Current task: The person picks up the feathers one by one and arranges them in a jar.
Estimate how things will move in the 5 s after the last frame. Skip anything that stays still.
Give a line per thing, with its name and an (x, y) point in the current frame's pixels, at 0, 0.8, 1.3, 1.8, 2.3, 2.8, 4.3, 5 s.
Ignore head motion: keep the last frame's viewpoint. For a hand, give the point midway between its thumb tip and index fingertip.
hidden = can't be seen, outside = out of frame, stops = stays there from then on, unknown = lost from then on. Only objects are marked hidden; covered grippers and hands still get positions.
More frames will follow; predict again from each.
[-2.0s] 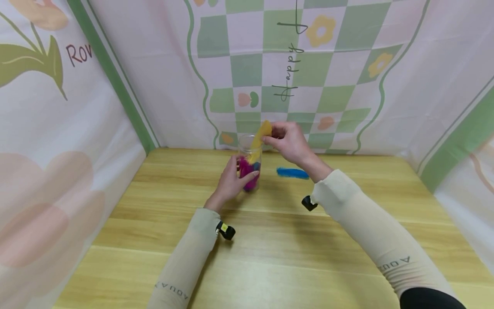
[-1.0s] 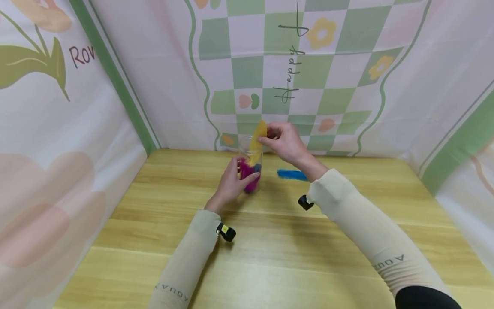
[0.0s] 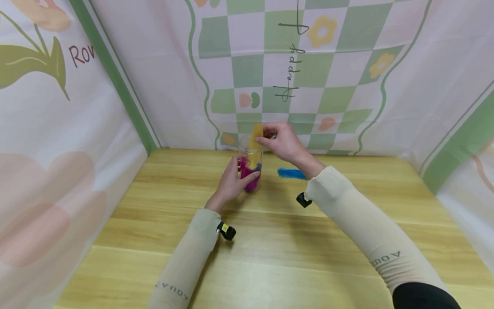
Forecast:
yellow feather: (255, 147) (255, 170) stops
right hand: (265, 138) (263, 137) (266, 137) (274, 139) (282, 145) (287, 151) (300, 166) (306, 168)

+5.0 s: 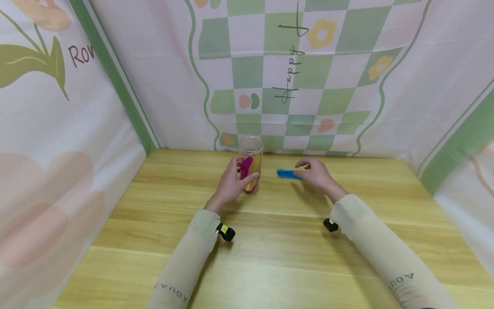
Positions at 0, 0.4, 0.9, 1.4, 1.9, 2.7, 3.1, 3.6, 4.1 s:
right hand: (305, 169) (308, 170) (311, 171) (315, 173) (314, 175) (312, 177) (314, 178) (317, 175) (317, 174)

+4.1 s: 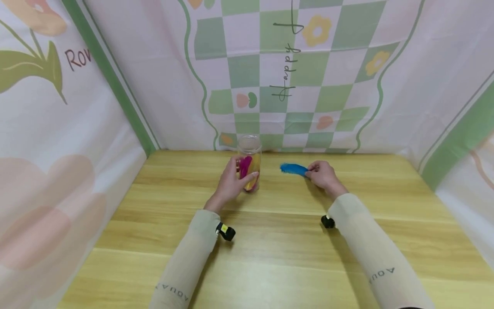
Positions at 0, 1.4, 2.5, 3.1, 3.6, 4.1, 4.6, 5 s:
blue feather: (295, 169) (292, 170) (292, 173) (292, 174) (291, 171) (289, 167) (286, 164) (284, 162)
right hand: (317, 172) (313, 169) (313, 167) (313, 167) (312, 165) (311, 161) (309, 158) (307, 157)

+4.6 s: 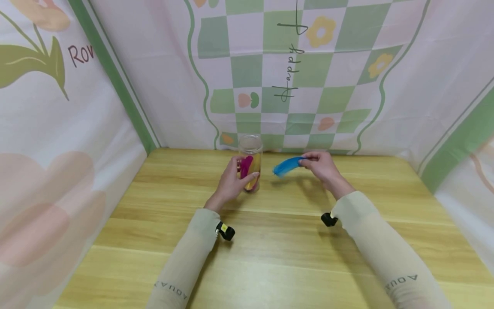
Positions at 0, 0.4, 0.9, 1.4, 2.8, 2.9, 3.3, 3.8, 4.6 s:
blue feather: (287, 165) (286, 163) (282, 160) (280, 158) (275, 154) (275, 153) (274, 151) (271, 148) (270, 144)
right hand: (310, 159) (308, 158) (305, 154) (303, 152) (297, 147) (297, 147) (294, 143) (291, 139) (285, 133)

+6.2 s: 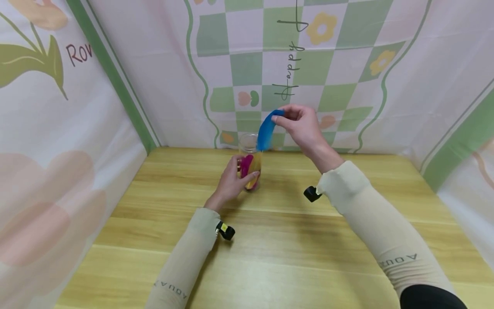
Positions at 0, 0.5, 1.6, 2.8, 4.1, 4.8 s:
blue feather: (266, 129) (265, 125) (259, 125) (257, 137) (252, 144) (251, 147)
right hand: (283, 116) (283, 112) (278, 113) (274, 125) (267, 133) (266, 135)

